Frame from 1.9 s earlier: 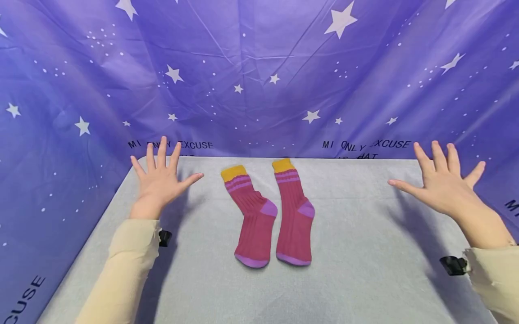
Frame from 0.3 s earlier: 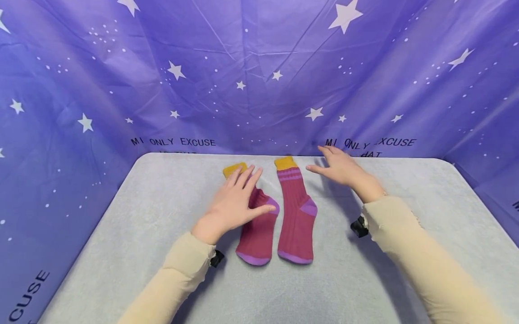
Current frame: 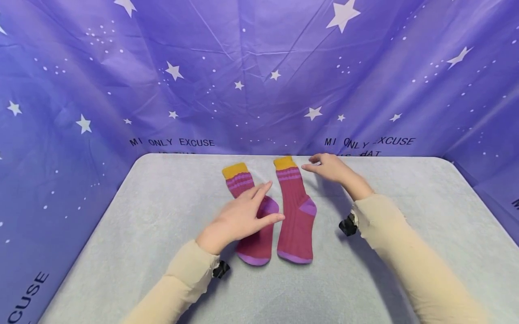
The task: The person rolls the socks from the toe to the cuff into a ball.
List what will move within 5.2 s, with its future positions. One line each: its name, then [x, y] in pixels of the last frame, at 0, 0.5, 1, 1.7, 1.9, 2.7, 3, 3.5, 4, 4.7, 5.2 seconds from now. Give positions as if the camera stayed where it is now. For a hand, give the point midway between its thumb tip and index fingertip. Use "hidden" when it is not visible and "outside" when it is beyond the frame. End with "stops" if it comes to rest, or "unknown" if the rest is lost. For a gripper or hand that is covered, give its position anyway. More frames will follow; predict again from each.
magenta sock with yellow cuff: [296, 210] [296, 210] [297, 211] [279, 203] [272, 202] [252, 211] [252, 212] [253, 212] [256, 201] [272, 200] [272, 203]
magenta sock with yellow cuff: [261, 216] [261, 216] [261, 216] [261, 216] [261, 216] [261, 216] [261, 216] [243, 215] [247, 204] [267, 202] [266, 203]
left hand: [281, 199] [284, 219] [287, 249] [271, 245] [267, 246] [255, 251] [254, 255] [247, 249] [249, 247] [265, 241] [265, 239]
right hand: [310, 163] [304, 167] [298, 169] [288, 156] [280, 154] [245, 168] [247, 169] [245, 172] [260, 156] [276, 153] [279, 182]

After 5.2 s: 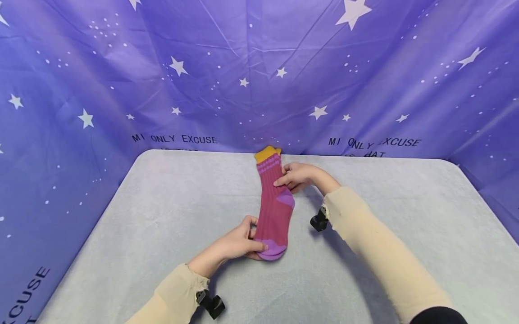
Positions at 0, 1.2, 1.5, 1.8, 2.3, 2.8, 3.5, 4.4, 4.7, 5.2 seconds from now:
left hand: [268, 239] [272, 256] [266, 256] [269, 248] [269, 237] [266, 234] [263, 228] [266, 235] [267, 232] [269, 225]
right hand: [283, 182] [297, 189] [298, 193] [292, 201] [282, 243] [285, 244] [288, 239] [285, 244] [287, 238] [291, 232]

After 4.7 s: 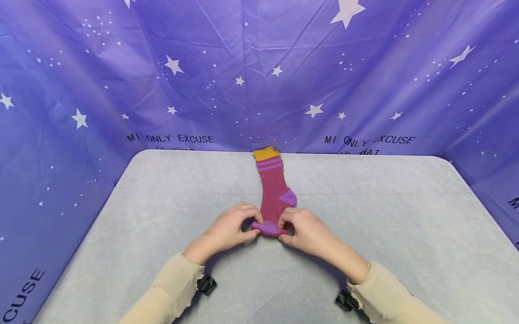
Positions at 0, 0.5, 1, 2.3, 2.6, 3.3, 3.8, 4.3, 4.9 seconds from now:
left hand: [264, 230] [266, 223] [265, 221] [267, 210] stops
right hand: [285, 235] [289, 229] [293, 225] [290, 215] [293, 210] [294, 210] [289, 215] [292, 208] [291, 203]

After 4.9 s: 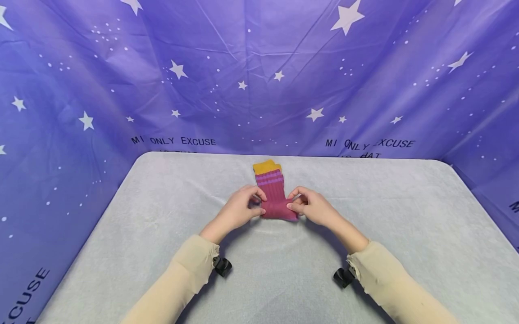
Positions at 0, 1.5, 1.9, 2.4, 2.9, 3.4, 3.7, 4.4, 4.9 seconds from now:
magenta sock with yellow cuff: [275, 198] [274, 198] [275, 197] [274, 198] [275, 195] [273, 193] [273, 191] [274, 192] [275, 187]
left hand: [269, 208] [268, 208] [269, 206] [268, 202] [270, 202] [269, 195] [270, 195] [268, 188] [271, 184]
right hand: [292, 205] [289, 204] [286, 205] [288, 198] [288, 190] [283, 197] [284, 192] [287, 187] [281, 186]

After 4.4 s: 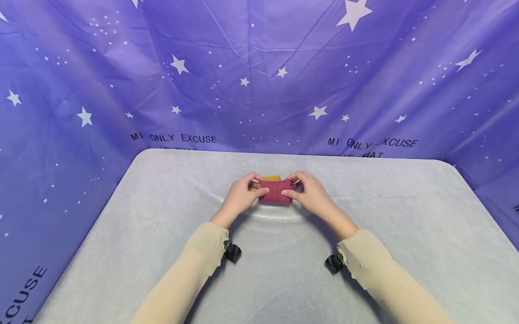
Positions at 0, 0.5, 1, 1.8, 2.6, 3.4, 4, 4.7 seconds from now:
magenta sock with yellow cuff: [276, 191] [277, 186] [274, 182] [276, 181] [272, 187] [277, 203] [273, 207] [273, 204]
magenta sock with yellow cuff: [276, 191] [277, 186] [274, 182] [276, 181] [272, 187] [277, 203] [273, 207] [273, 204]
left hand: [270, 187] [272, 182] [269, 183] [279, 182] [277, 187] [283, 205] [281, 206] [277, 206]

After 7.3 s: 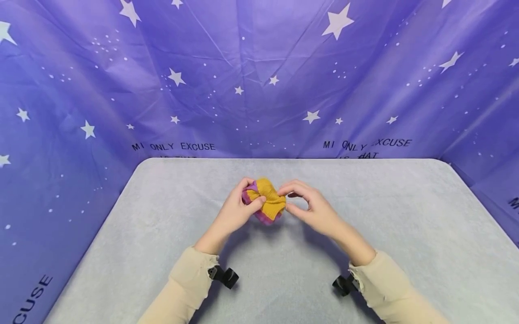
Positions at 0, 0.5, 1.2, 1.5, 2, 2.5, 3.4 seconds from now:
magenta sock with yellow cuff: [264, 200] [257, 193] [254, 192] [253, 189] [257, 191] stops
magenta sock with yellow cuff: [264, 200] [257, 193] [254, 192] [253, 189] [257, 191] stops
left hand: [267, 194] [256, 184] [249, 183] [251, 181] [254, 184] [254, 183] [260, 187]
right hand: [284, 201] [280, 210] [287, 196] [287, 197] [285, 198] [299, 184] [273, 211]

